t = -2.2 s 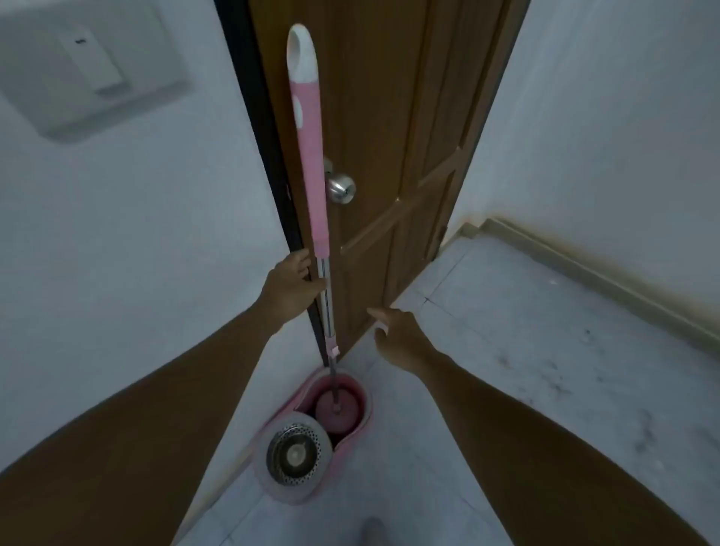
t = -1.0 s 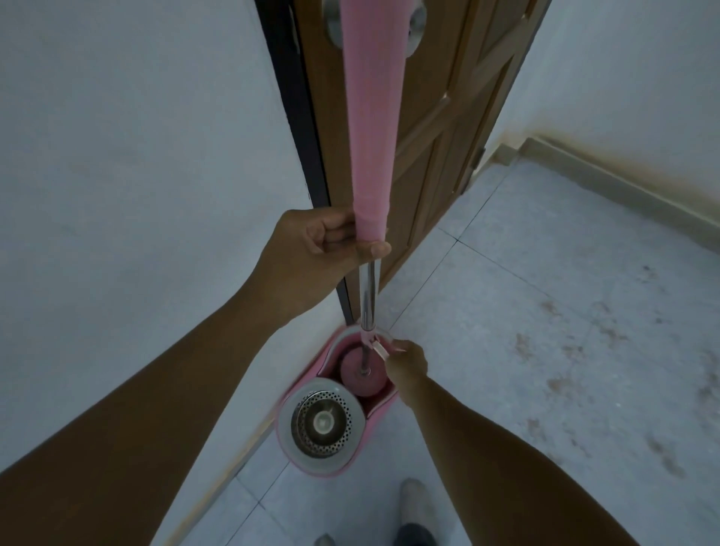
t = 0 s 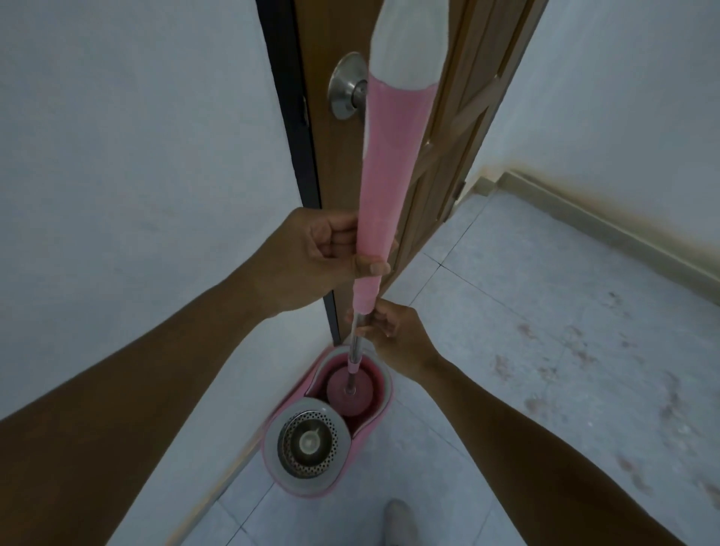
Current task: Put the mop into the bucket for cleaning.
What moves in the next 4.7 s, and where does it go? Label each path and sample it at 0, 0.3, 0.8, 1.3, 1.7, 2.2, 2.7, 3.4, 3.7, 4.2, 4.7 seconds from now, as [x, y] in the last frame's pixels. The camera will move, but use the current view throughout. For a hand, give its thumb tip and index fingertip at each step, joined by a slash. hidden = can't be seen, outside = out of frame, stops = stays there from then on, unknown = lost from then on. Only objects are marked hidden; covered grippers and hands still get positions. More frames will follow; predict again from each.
pink spin mop: [361, 320] [354, 321] [355, 334] [359, 308] [360, 311] [355, 334] [342, 333] [353, 324] [350, 332] [252, 372] outside
left hand: [376, 268]/[382, 227] [367, 273]/[368, 239] [374, 281]/[373, 239] [369, 230]/[370, 190] [371, 249]/[371, 216] [361, 279]/[366, 249] [376, 285]/[376, 237] [370, 264]/[382, 184] [374, 263]/[372, 149] unknown
right hand: [365, 329]/[358, 313] [357, 330]/[350, 313] [345, 328]/[343, 312] [356, 310]/[348, 298] [359, 316]/[353, 307] [345, 339]/[346, 321] [340, 336]/[344, 342] [353, 345]/[343, 322] [352, 348]/[339, 323] [293, 376]/[283, 334] [150, 523]/[148, 465]

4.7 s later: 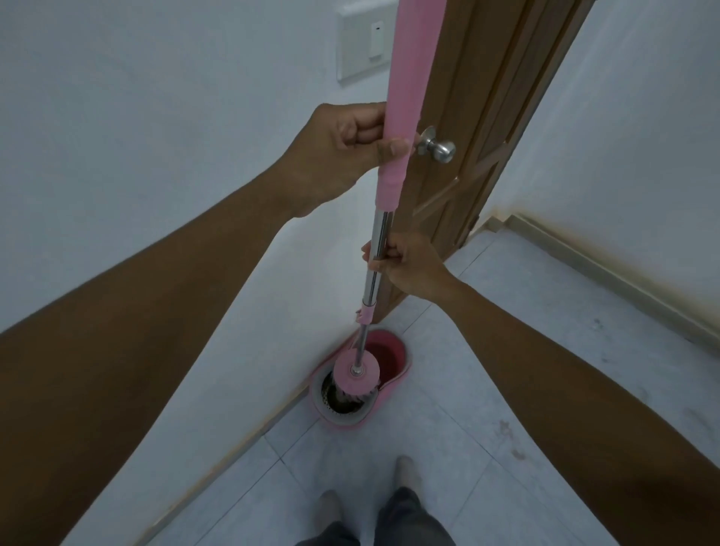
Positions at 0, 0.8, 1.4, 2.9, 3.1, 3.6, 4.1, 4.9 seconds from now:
pink spin mop: [381, 229] [357, 294] [353, 286] [351, 319] [353, 328] [356, 279] [357, 328] [350, 300]
left hand: [399, 147]/[404, 116] [368, 251]/[373, 229] [363, 235]/[367, 216] [359, 288]/[365, 272] [368, 295]/[366, 288] [372, 213]/[376, 190] [380, 298]/[376, 289] [357, 258]/[360, 234]
right hand: [372, 264]/[368, 251] [349, 314]/[347, 304] [351, 305]/[347, 301] [354, 325]/[347, 320] [355, 334]/[351, 334] [357, 289]/[351, 271] [360, 339]/[356, 338] [353, 304]/[348, 297]

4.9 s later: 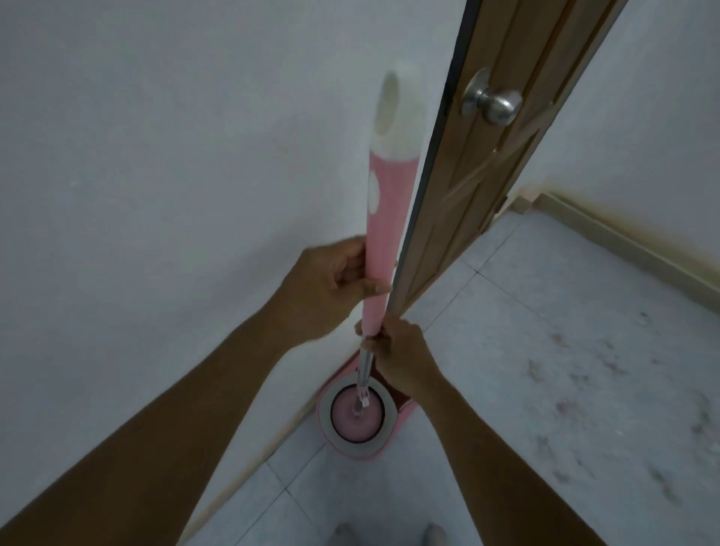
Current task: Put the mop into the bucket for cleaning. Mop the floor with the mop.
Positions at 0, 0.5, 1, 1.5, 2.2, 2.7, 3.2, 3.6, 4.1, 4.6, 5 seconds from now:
pink spin mop: [369, 342] [359, 374] [375, 333] [388, 304] [389, 309] [396, 321] [474, 308] outside outside outside outside
left hand: [380, 287]/[384, 244] [363, 343]/[369, 322] [393, 283]/[397, 248] [435, 213]/[423, 163] [439, 227]/[420, 179] [488, 239]/[458, 161] [664, 159]/[640, 44] unknown
right hand: [371, 339]/[364, 328] [363, 375]/[357, 371] [374, 338]/[370, 312] [369, 405]/[361, 402] [382, 401]/[380, 384] [377, 358]/[379, 357] [429, 362]/[427, 360] [616, 420]/[608, 406] outside outside outside

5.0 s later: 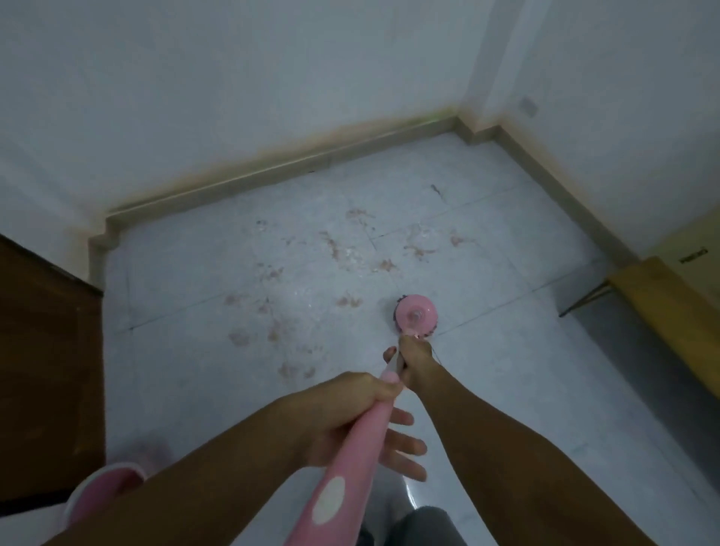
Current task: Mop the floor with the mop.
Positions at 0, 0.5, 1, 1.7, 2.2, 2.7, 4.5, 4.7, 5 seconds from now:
pink spin mop: [395, 366] [474, 305] [494, 272] [512, 293] [511, 228] [527, 221] [499, 255] [508, 234] [492, 196]
left hand: [414, 392]/[407, 411] [498, 298]/[505, 322] [517, 255]/[522, 263] [542, 280]/[544, 297] [532, 214]/[529, 225] [547, 206]/[553, 212] unknown
right hand: [402, 348]/[399, 338] [460, 293]/[461, 297] [481, 275]/[474, 271] [491, 289]/[484, 290] [496, 222]/[491, 227] [507, 222]/[503, 224] [496, 240]/[490, 244] [491, 236]/[489, 239] [478, 199]/[478, 201]

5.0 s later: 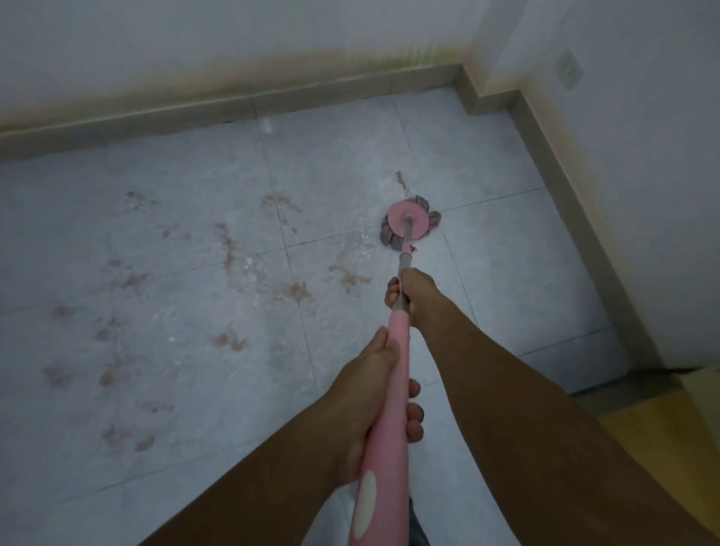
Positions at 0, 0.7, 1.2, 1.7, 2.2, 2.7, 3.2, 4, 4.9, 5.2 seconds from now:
pink spin mop: [402, 304] [396, 267] [316, 499] [356, 332] [389, 238] [286, 413] outside [182, 412] outside [187, 370]
left hand: [399, 334]/[414, 361] [409, 286]/[426, 321] outside [342, 369]/[358, 404] [389, 254]/[394, 260] [247, 514]/[264, 516] outside [78, 516]/outside outside [105, 446]/[122, 419]
right hand: [402, 270]/[395, 280] [389, 235]/[383, 251] [326, 398]/[318, 432] [365, 296]/[355, 305] [386, 213]/[381, 225] [306, 356]/[293, 371] [185, 540]/outside [228, 342]/[228, 346] [188, 454]/[172, 469] [216, 337]/[222, 322]

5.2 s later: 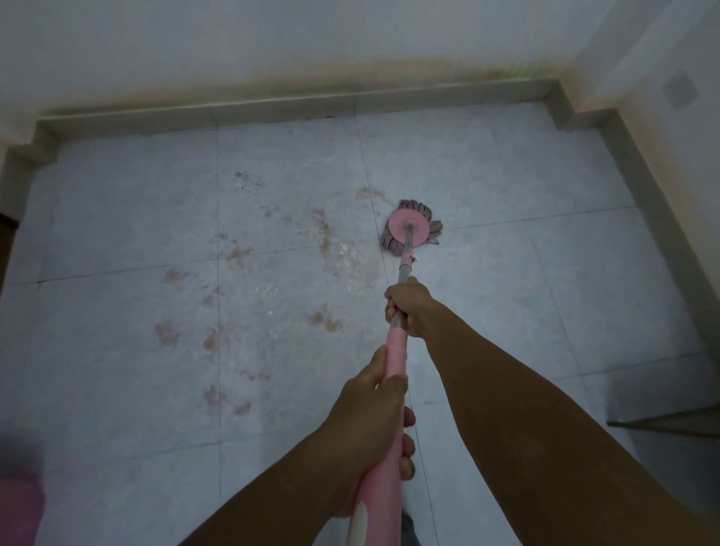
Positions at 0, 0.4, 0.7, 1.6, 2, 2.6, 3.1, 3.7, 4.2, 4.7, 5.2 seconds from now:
pink spin mop: [399, 321] [397, 278] [352, 387] [339, 311] [334, 229] [156, 522] outside [215, 288] [173, 440] outside [141, 481]
left hand: [399, 365]/[396, 346] [395, 307]/[390, 292] [335, 465]/[338, 455] [305, 338]/[319, 372] [312, 236]/[319, 245] outside outside [153, 314]/[141, 342] outside outside outside
right hand: [390, 301]/[393, 288] [387, 262]/[388, 257] [354, 333]/[351, 331] [351, 285]/[347, 280] [342, 211]/[335, 217] [211, 437]/[211, 423] [191, 514]/[168, 540] [258, 264]/[244, 269] [219, 386]/[222, 373] outside [184, 411]/[200, 397]

